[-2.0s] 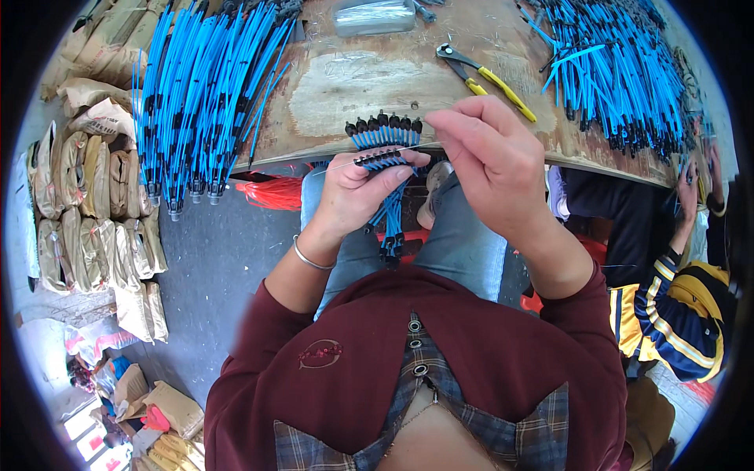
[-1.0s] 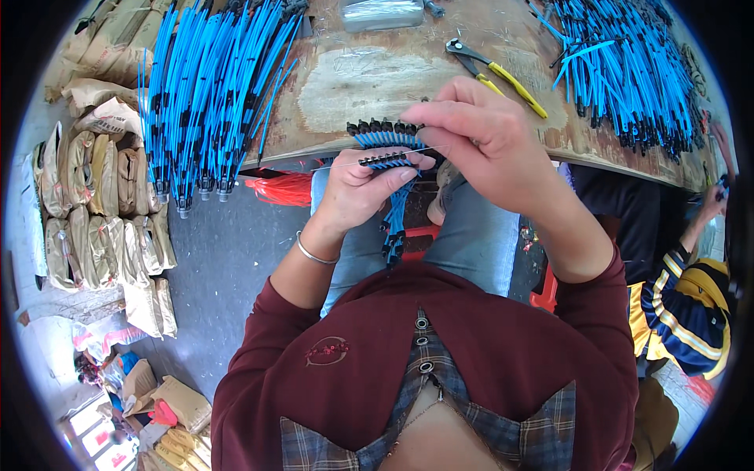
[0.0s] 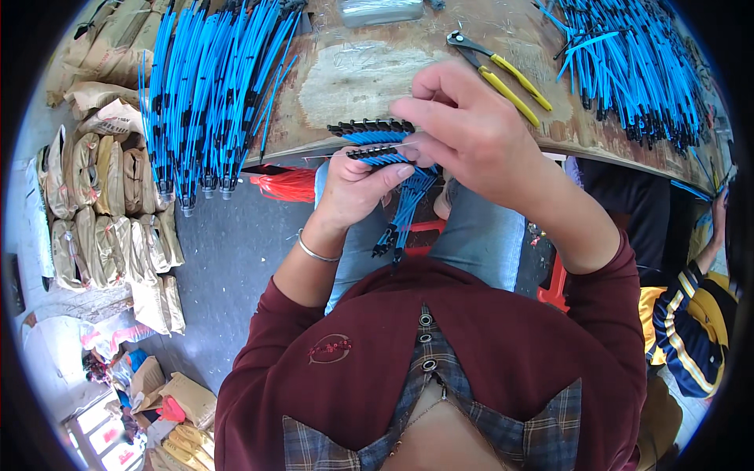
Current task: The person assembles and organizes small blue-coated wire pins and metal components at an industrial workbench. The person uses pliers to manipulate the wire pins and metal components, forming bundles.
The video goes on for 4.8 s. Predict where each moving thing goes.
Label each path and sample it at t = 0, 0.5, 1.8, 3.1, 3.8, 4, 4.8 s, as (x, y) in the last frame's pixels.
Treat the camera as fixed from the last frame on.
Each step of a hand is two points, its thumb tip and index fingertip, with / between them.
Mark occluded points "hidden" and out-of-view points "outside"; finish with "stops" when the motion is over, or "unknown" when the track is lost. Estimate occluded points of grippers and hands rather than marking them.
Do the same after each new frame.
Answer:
thin metal wire: (368, 152) (368, 162) hidden (397, 163) (365, 167) (371, 168) (367, 162)

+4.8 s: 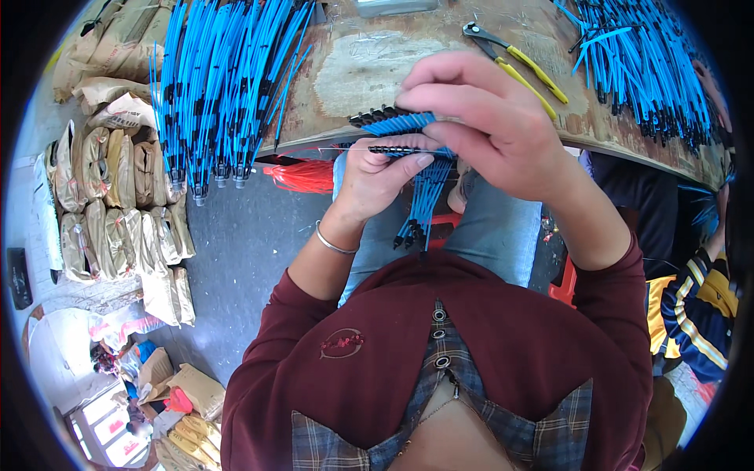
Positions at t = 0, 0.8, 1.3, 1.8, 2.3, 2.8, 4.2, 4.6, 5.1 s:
bundle of blue ribs with black connectors: (417, 159) (414, 148) (377, 98) (409, 191) (410, 184) (429, 191) (415, 188) (412, 181) (423, 188)
thin metal wire: (384, 150) (400, 135) (397, 202) (392, 283) (380, 281) (402, 281) (387, 267) (382, 260) (392, 264)
left hand: (428, 160)/(431, 146) (434, 152)/(443, 140) (298, 30)/outside (421, 222)/(436, 193) (414, 220)/(433, 200) (426, 225)/(442, 197) (420, 220)/(432, 205) (417, 210)/(426, 201) (422, 216)/(435, 201)
right hand: (433, 134)/(414, 109) (471, 83)/(471, 61) (551, 82)/(550, 54) outside outside (504, 111)/(495, 101) (471, 87)/(453, 80) (455, 83)/(434, 72) (459, 89)/(430, 85)

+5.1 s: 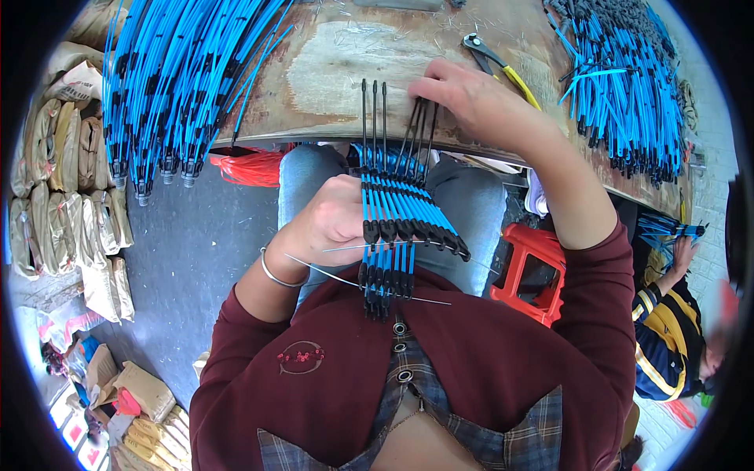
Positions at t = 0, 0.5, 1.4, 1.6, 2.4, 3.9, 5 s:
bundle of blue ribs with black connectors: (399, 205) (404, 203) (397, 196) (396, 196) (394, 198) (389, 204) (408, 227)
left hand: (401, 239)/(416, 223) (406, 238)/(423, 223) (406, 236)/(415, 221) (405, 234)/(415, 222) (395, 240)/(414, 215) (390, 245)/(401, 234) (427, 233)/(433, 218)
right hand: (448, 102)/(419, 93) (452, 94)/(433, 95) (441, 90)/(414, 85) (431, 96)/(389, 84) (418, 103)/(384, 97) (414, 103)/(377, 97) (394, 228)/(425, 173)

